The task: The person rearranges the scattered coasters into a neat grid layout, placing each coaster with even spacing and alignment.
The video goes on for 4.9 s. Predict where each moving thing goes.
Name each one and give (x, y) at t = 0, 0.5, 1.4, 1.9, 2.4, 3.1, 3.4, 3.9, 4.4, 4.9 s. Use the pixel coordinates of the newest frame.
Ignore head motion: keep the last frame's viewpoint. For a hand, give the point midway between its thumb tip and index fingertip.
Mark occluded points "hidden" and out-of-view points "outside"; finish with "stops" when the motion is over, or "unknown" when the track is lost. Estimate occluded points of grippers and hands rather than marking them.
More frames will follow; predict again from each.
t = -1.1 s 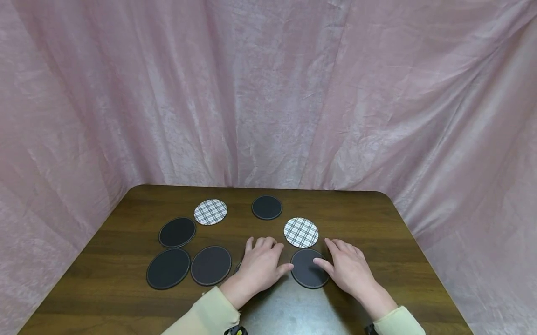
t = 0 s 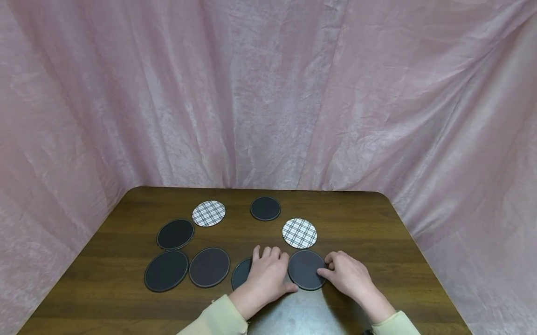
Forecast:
dark brown round coaster: (307, 270) (304, 270) (288, 266) (283, 266) (284, 267) (284, 267) (284, 267) (286, 263) stops
left hand: (289, 275) (286, 274) (271, 270) (266, 272) (268, 271) (268, 271) (268, 271) (269, 268) (270, 266) (267, 246)
right hand: (318, 267) (316, 266) (301, 261) (295, 259) (296, 259) (296, 259) (296, 258) (298, 255) (297, 254) (308, 241)

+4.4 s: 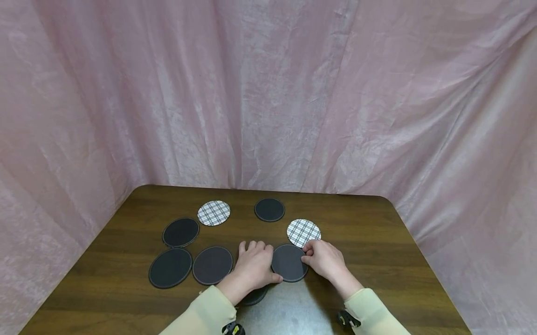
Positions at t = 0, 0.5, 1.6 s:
left hand: (274, 266) (271, 246) (274, 228)
right hand: (300, 254) (312, 242) (310, 224)

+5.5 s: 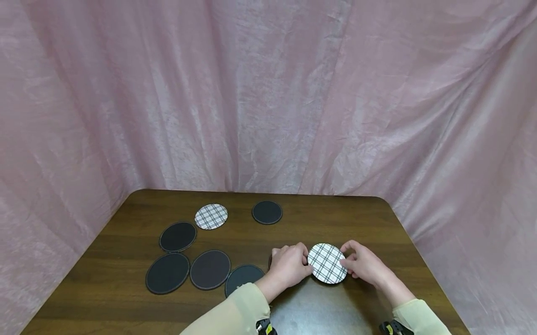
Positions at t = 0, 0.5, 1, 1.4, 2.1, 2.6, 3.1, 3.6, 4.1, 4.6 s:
left hand: (306, 262) (306, 268) (306, 266) (306, 266) (304, 265) (305, 264) (299, 251) (277, 226) (262, 216) (257, 213)
right hand: (337, 256) (337, 259) (335, 259) (335, 260) (335, 260) (335, 262) (334, 251) (320, 234) (305, 223) (290, 216)

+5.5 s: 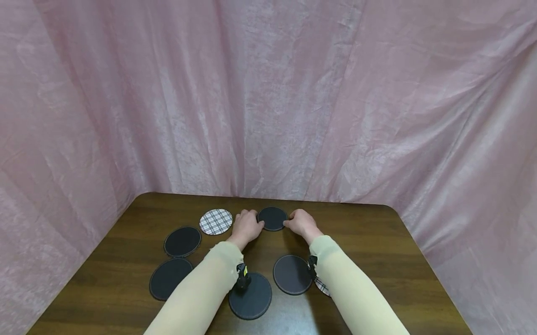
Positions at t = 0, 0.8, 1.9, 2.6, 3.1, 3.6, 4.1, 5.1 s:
black round coaster: (272, 219) (272, 219) (273, 221) (279, 224) (289, 228) (298, 234) (308, 238) (323, 240)
left hand: (258, 217) (259, 218) (260, 222) (264, 224) (272, 228) (280, 233) (290, 238) (303, 241)
right hand: (284, 219) (283, 223) (287, 221) (290, 221) (301, 224) (310, 230) (321, 234) (335, 237)

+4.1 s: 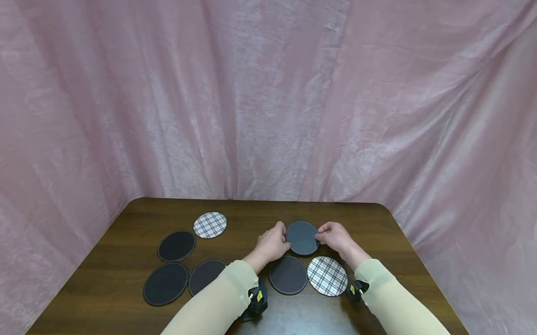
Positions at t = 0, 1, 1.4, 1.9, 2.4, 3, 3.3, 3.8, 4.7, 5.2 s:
black round coaster: (302, 238) (317, 239) (319, 240) stops
left hand: (285, 239) (298, 241) (300, 243) (302, 243) (302, 241) (302, 241) (302, 241) (302, 241) (286, 234) (272, 241)
right hand: (314, 234) (329, 236) (330, 238) (329, 236) (328, 237) (327, 238) (327, 238) (327, 238) (320, 234) (302, 241)

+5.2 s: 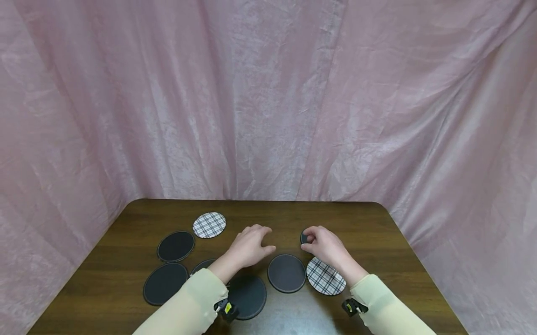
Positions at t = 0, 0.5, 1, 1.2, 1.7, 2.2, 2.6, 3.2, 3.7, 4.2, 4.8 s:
left hand: (271, 240) (254, 251) (243, 266) (241, 272) (240, 280) (238, 285) (235, 291) (232, 290) stops
right hand: (301, 240) (286, 249) (274, 261) (270, 267) (264, 276) (263, 281) (262, 284) (258, 285) (257, 282) (256, 281) (253, 274)

